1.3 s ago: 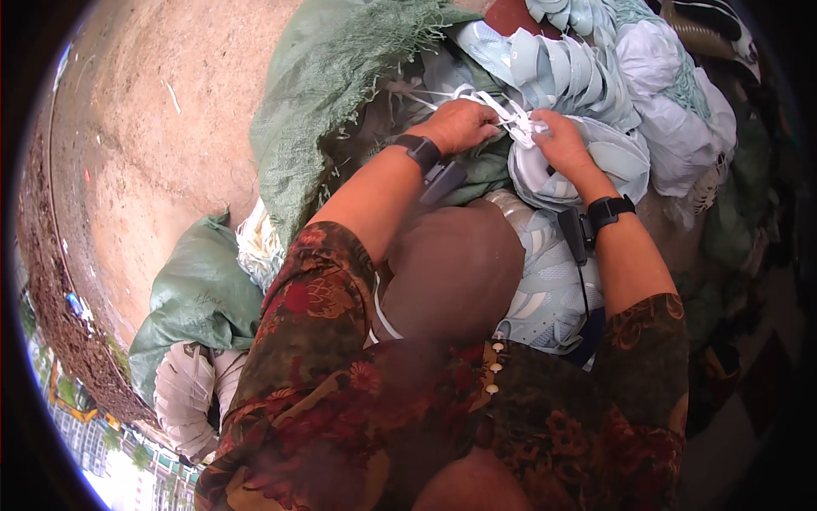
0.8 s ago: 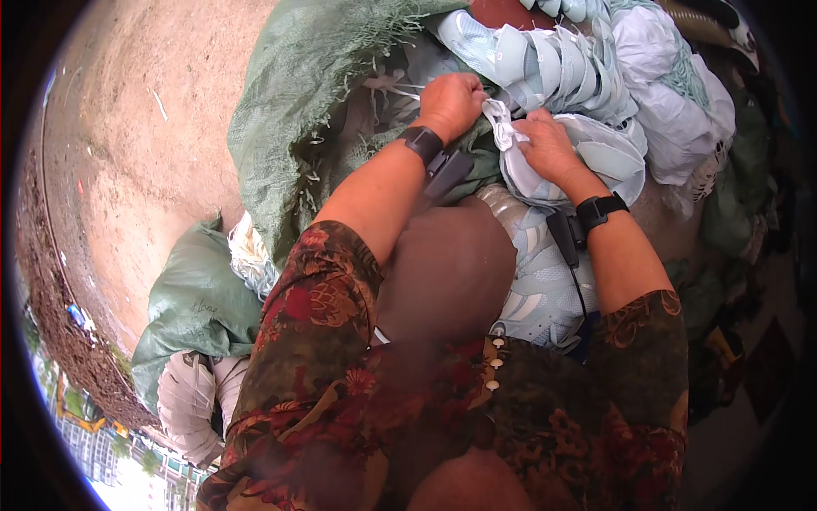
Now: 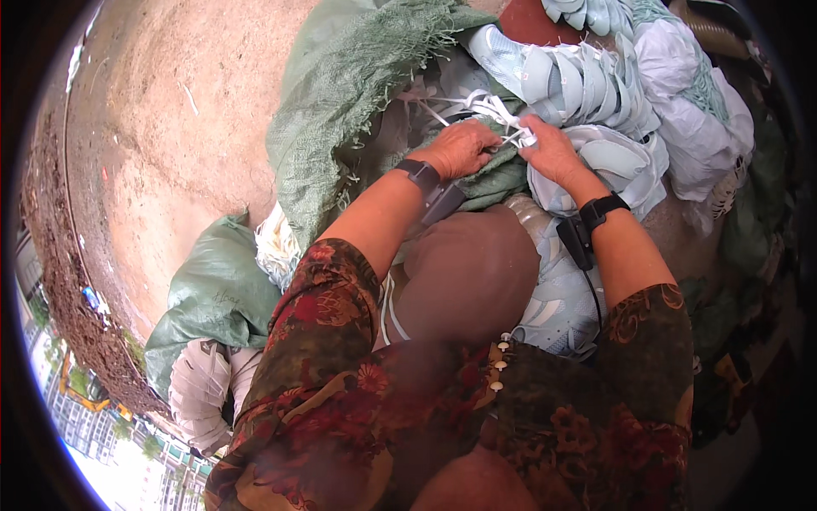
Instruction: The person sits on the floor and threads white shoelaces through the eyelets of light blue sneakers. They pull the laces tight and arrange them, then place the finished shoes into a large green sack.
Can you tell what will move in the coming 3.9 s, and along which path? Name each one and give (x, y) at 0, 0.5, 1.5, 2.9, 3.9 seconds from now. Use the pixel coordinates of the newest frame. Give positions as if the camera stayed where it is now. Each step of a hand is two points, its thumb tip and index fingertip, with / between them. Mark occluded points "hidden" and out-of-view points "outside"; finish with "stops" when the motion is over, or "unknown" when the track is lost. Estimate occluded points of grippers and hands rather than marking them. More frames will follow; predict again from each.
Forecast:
bundle of light blue shoe uppers: (600, 171) (600, 166) (607, 173) (606, 166) (582, 170)
tangled white lace: (488, 109) (470, 102) (480, 105) (479, 105) (487, 101)
large frayed green woven sack: (364, 115) (388, 141) (373, 137) stops
left hand: (486, 156)/(497, 145) (396, 77)/(402, 50) (405, 88)/(415, 75) (494, 162)/(505, 146) (508, 139)/(510, 127)
right hand: (521, 149)/(525, 139) (520, 134)/(518, 124) (556, 133)/(555, 125) (521, 120)/(527, 122) (551, 111)/(550, 117)

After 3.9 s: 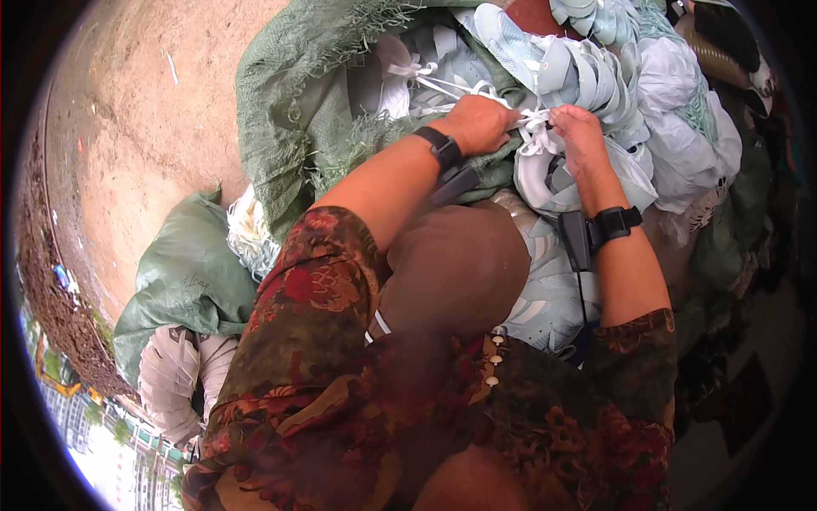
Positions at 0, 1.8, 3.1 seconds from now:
bundle of light blue shoe uppers: (574, 174) (579, 184) (682, 200)
tangled white lace: (485, 95) (506, 112) (299, 101)
left hand: (502, 135)/(506, 123) (473, 125)/(473, 115) (259, 180)/(263, 157)
right hand: (550, 112)/(549, 118) (569, 139)/(572, 140) (726, 243)/(725, 239)

